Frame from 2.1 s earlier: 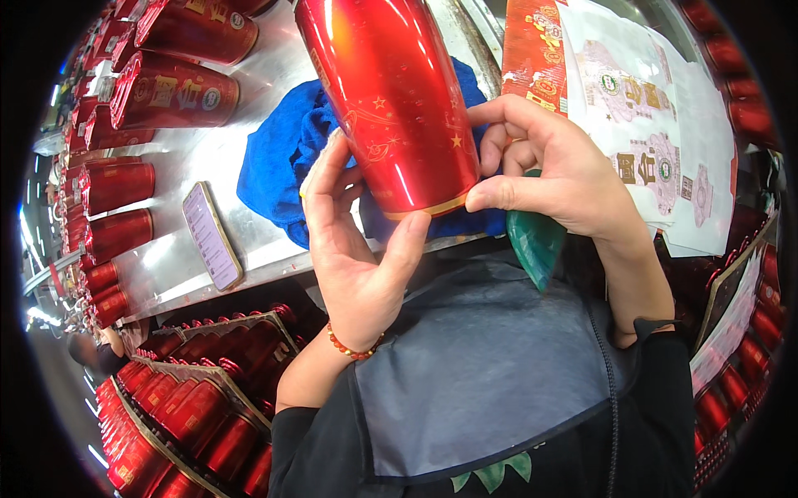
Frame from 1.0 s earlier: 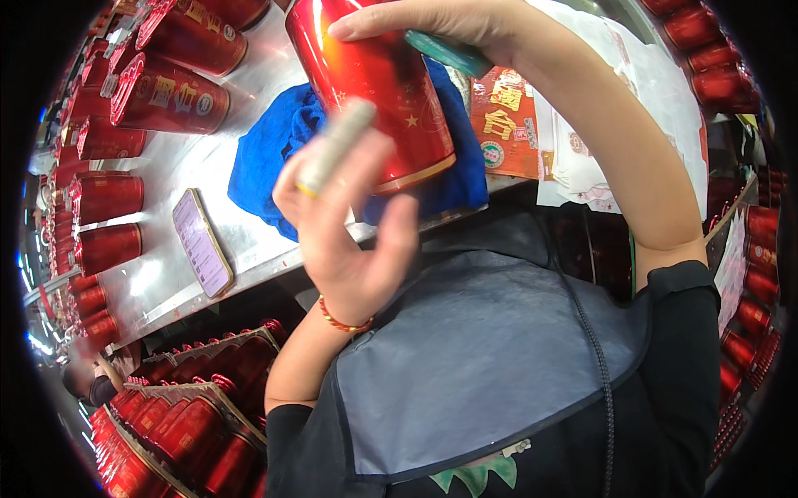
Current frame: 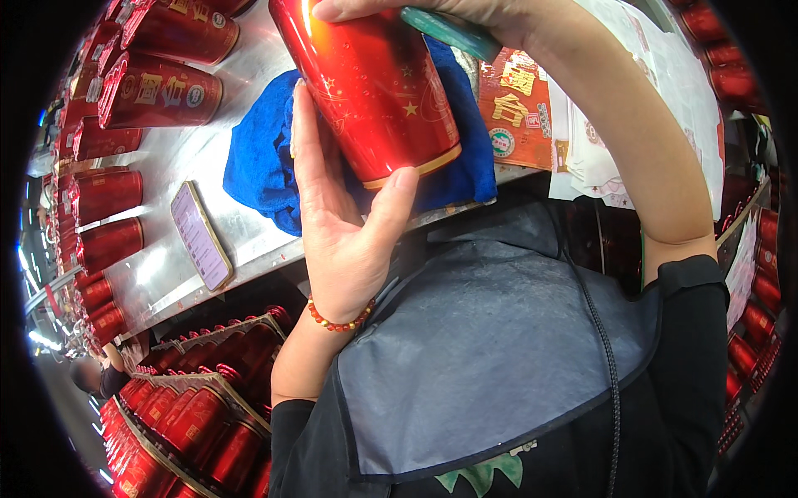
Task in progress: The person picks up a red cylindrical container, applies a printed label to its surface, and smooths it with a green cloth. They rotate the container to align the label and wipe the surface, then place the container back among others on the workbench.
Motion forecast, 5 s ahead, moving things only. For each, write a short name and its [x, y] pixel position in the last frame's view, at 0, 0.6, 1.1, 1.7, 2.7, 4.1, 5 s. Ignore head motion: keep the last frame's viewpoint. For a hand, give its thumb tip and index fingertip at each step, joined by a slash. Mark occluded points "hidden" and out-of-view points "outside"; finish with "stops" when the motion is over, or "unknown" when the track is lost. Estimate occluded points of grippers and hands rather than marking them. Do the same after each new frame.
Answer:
red bottle with gold decals: [369, 77] [368, 76] [373, 78] [376, 81] [369, 76] [395, 80] [380, 88]
green scraper: [449, 32] [452, 33] [467, 22] [470, 23] [456, 27] [496, 18] [475, 23]
left hand: [411, 173]/[301, 87] [400, 171]/[313, 93] [394, 174]/[320, 107] [413, 182]/[332, 109] [416, 169]/[333, 105] [417, 177]/[336, 109] [431, 174]/[325, 111]
right hand: [367, 10]/outside [326, 27]/outside [347, 10]/[320, 4] [349, 15]/[332, 10] outside/[324, 7] [377, 2]/[376, 5] [348, 13]/[338, 16]

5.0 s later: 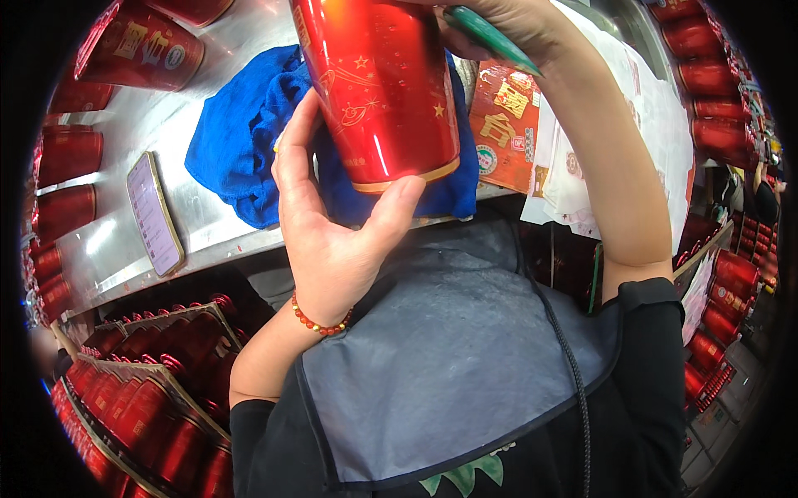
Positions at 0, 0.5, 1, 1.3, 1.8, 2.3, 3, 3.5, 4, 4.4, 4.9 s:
red bottle with gold decals: [378, 85] [379, 78] [378, 75] [375, 66] [374, 56] [376, 52] [371, 54] [370, 55] [372, 64] [369, 67] [374, 72]
green scraper: [493, 40] [488, 39] [488, 40] [481, 40] [484, 31] [480, 52] [478, 45] [545, 77] [486, 53] [483, 81] [500, 232]
left hand: [412, 183]/[312, 97] [408, 176]/[311, 96] [359, 226]/[359, 196] [382, 227]/[421, 209] [376, 223]/[402, 208] [381, 219]/[406, 203] [372, 223]/[402, 202] [393, 167]/[369, 90] [365, 223]/[394, 211] [410, 187]/[350, 101] [395, 171]/[318, 78]
right hand: outside outside outside outside outside/[380, 13] [346, 22]/[365, 6] [372, 14]/[363, 26] [451, 9]/[420, 0] [367, 4]/outside [363, 22]/outside [419, 180]/[430, 77]

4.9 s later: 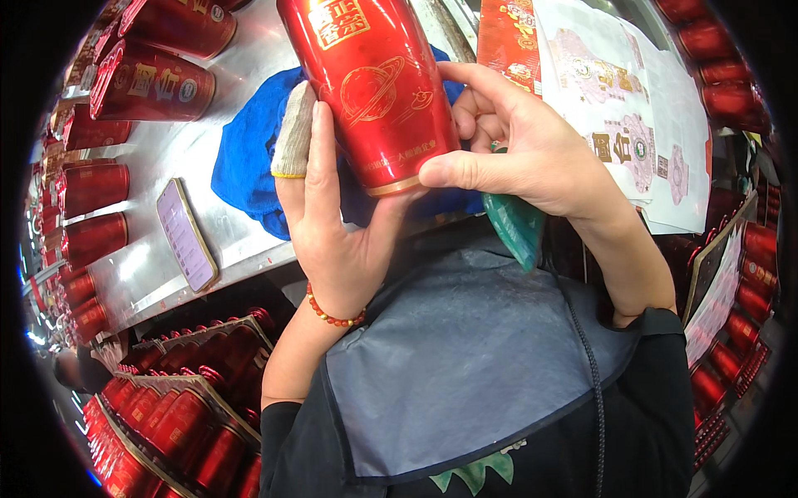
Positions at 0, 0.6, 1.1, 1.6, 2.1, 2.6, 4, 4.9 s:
green scraper: [514, 224] [526, 224] [524, 224] [538, 215] [514, 234] [536, 179] [485, 33] [491, 27]
left hand: [405, 175]/[318, 99] [409, 184]/[323, 106] [394, 180]/[319, 105] [428, 193]/[308, 100] [426, 195]/[311, 100] [405, 198]/[314, 117] [397, 230]/[405, 212] [411, 170]/[375, 105]
right hand: [426, 181]/[428, 81] [440, 178]/[438, 92] [443, 177]/[433, 93] [460, 149]/[440, 93] [438, 180]/[430, 90] [445, 111]/[431, 64] outside/[349, 18] outside/[352, 13]

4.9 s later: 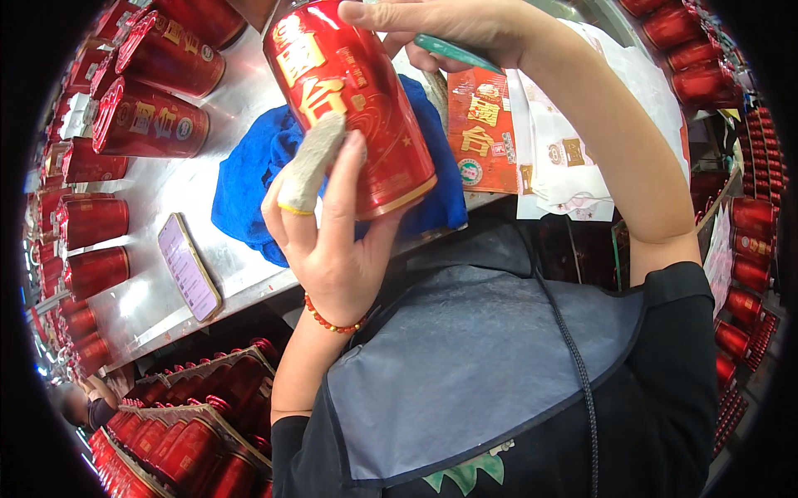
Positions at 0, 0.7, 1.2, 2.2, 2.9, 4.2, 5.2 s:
red bottle with gold decals: [352, 107] [337, 106] [287, 156] [738, 343] [726, 331] hidden [738, 393]
green scraper: [456, 54] [404, 103] [387, 66] [742, 345] [729, 345] [722, 381] hidden
stack of pink decal sheets: [718, 264] [718, 264] [718, 264] [718, 264] [718, 264] [751, 344] [492, 57]
left hand: [396, 194]/[358, 138] [407, 223]/[435, 201] [266, 231]/[247, 184] [546, 293]/[569, 216] [521, 276]/[541, 220] [503, 308]/[538, 266] [311, 293]/[481, 157]
right hand: [340, 25]/[331, 52] [288, 77]/[353, 43] [297, 27]/[339, 64] [763, 331]/[761, 341] [744, 334]/[744, 344] [753, 359]/[752, 352] [584, 343]/[586, 319]

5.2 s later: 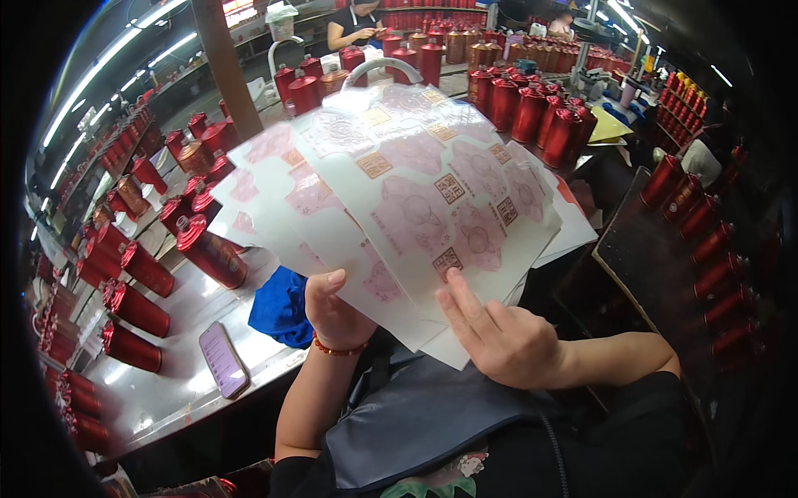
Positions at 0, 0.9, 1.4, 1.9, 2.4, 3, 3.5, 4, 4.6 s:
green scraper: hidden hidden [494, 295] [502, 315] [489, 339] [501, 353] [504, 344] [486, 333] [506, 318]
stack of pink decal sheets: [399, 212] [334, 227] [322, 240] [337, 256] [340, 250] [335, 253] [347, 247] [343, 263] [335, 279]
left hand: [314, 276]/[356, 226] [308, 302]/[308, 281] [285, 338]/[275, 310] [280, 349]/[265, 318] [267, 339]/[260, 324] [256, 344]/[247, 319] [239, 332]/[235, 317] [214, 329]/[216, 314] [247, 367]/[242, 354]
right hand: [481, 320]/[454, 292] [402, 351]/[370, 334] [449, 264]/[459, 200] [454, 287]/[451, 259] [465, 303]/[482, 294] [482, 327]/[479, 315] [476, 305]/[496, 292] [462, 288]/[465, 251] [472, 287]/[466, 273]

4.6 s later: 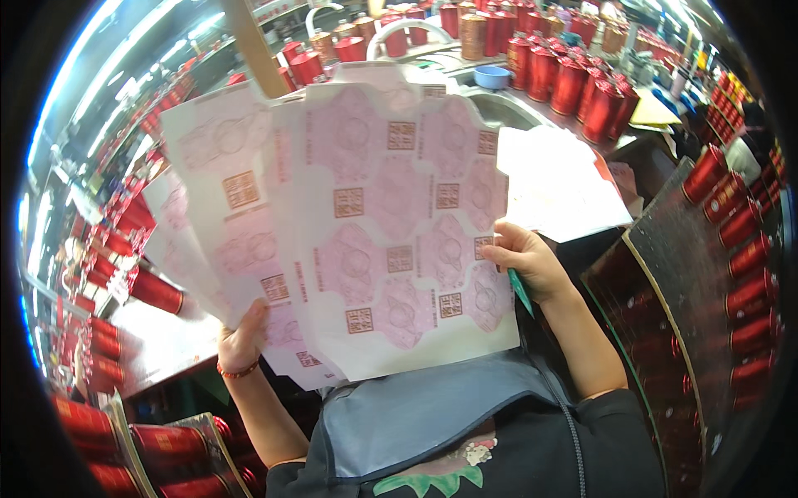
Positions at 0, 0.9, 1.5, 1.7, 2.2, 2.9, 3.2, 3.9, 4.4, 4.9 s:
green scraper: [520, 290] [509, 258] [527, 285] [543, 280] [467, 290] [521, 310] [514, 307] [480, 308] [555, 268] [621, 187]
stack of pink decal sheets: [349, 230] [332, 224] [350, 216] [357, 225] [344, 242] [359, 256] [357, 250] [335, 239] [402, 139] [512, 84]
left hand: [255, 310]/[251, 296] [269, 291]/[274, 270] [272, 278]/[265, 257] [268, 274]/[209, 245] [254, 307]/[249, 271] [258, 295]/[247, 270] [248, 289]/[249, 273] [242, 285]/[244, 267] [252, 171]/[262, 148] [382, 23]/[391, 13]
right hand: [487, 252]/[483, 237] [467, 222]/[474, 216] [499, 234]/[504, 212] [518, 232]/[520, 217] [429, 250]/[435, 241] [485, 277]/[508, 278] [483, 276]/[474, 263] [423, 269]/[424, 229] [491, 220]/[467, 198] [565, 114]/[542, 104]

